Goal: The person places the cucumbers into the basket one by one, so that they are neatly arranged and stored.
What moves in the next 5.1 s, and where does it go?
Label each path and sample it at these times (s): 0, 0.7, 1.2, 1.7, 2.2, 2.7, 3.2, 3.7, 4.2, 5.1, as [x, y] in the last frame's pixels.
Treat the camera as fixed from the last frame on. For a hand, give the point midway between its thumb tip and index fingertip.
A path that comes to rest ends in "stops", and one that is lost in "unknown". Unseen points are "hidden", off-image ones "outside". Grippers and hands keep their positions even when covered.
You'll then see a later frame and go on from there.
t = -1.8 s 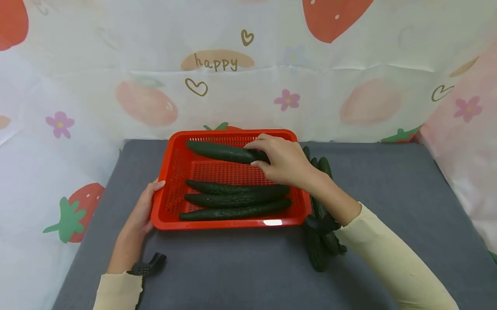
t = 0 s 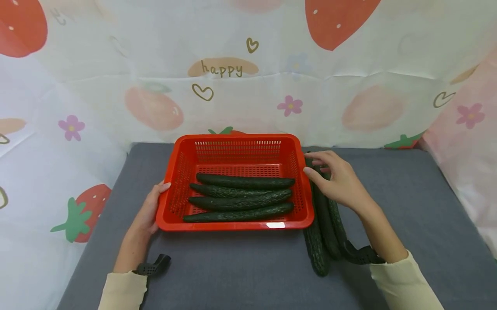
slender dark green cucumber: [335, 215] [335, 215] [335, 215] [335, 215] [336, 209] [336, 210] [339, 210] [342, 211] [342, 211] [340, 193]
right hand: [299, 164] [314, 172] [320, 181] [323, 186] [323, 195] [324, 196] [328, 198] [328, 198] [329, 199] [327, 186]

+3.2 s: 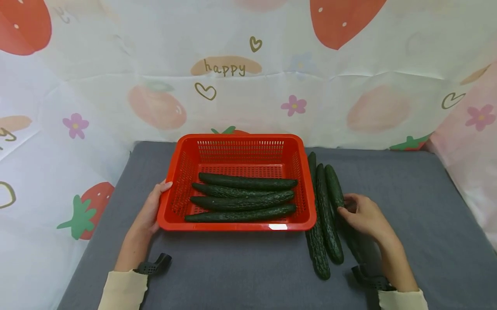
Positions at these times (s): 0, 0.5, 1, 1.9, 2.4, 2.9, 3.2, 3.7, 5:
slender dark green cucumber: [342, 213] [345, 214] [346, 214] [343, 195] [336, 186] [317, 173] [304, 168] [289, 162] [251, 171]
right hand: [331, 200] [331, 200] [332, 201] [331, 187] [324, 180] [309, 172] [295, 169] [277, 163] [262, 155]

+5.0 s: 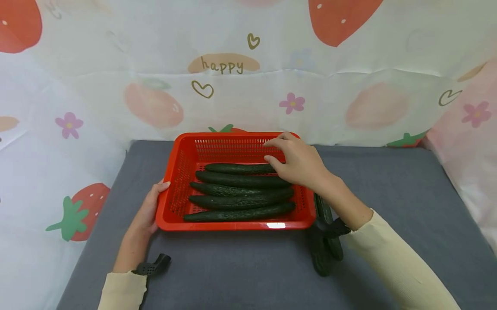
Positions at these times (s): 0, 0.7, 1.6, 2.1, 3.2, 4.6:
right hand: [261, 154] [290, 155] [309, 171] [314, 180] [314, 195] [321, 203]

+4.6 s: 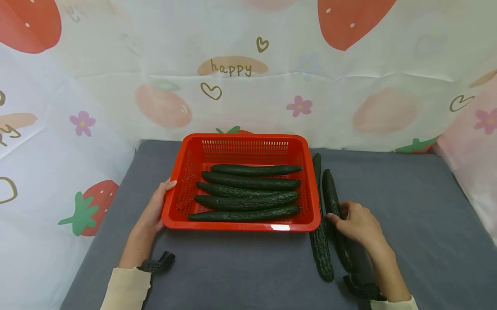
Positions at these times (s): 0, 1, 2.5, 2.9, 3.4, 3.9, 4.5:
dark green cucumber: [335, 220] [338, 216] [332, 180] [314, 179] [282, 175] [254, 188] [248, 203]
right hand: [326, 206] [330, 201] [325, 180] [310, 182] [283, 181] [256, 191] [243, 202]

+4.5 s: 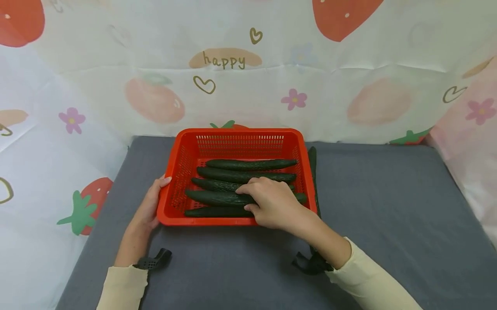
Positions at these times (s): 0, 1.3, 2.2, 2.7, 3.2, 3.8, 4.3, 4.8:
right hand: [239, 198] [258, 176] [301, 170] [308, 173] [311, 176] [311, 181] [308, 187] [304, 189]

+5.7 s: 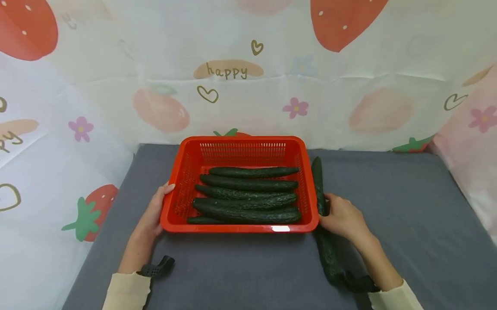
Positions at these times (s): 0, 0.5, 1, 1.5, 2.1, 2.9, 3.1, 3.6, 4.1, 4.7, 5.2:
long bumpy green cucumber: [323, 221] [331, 224] [330, 224] [331, 224] [331, 227] [333, 228] [334, 227] [336, 223] [337, 217] [337, 208] [337, 196]
right hand: [311, 202] [319, 204] [317, 208] [317, 207] [318, 210] [319, 209] [320, 209] [322, 207] [325, 203] [327, 196] [326, 188]

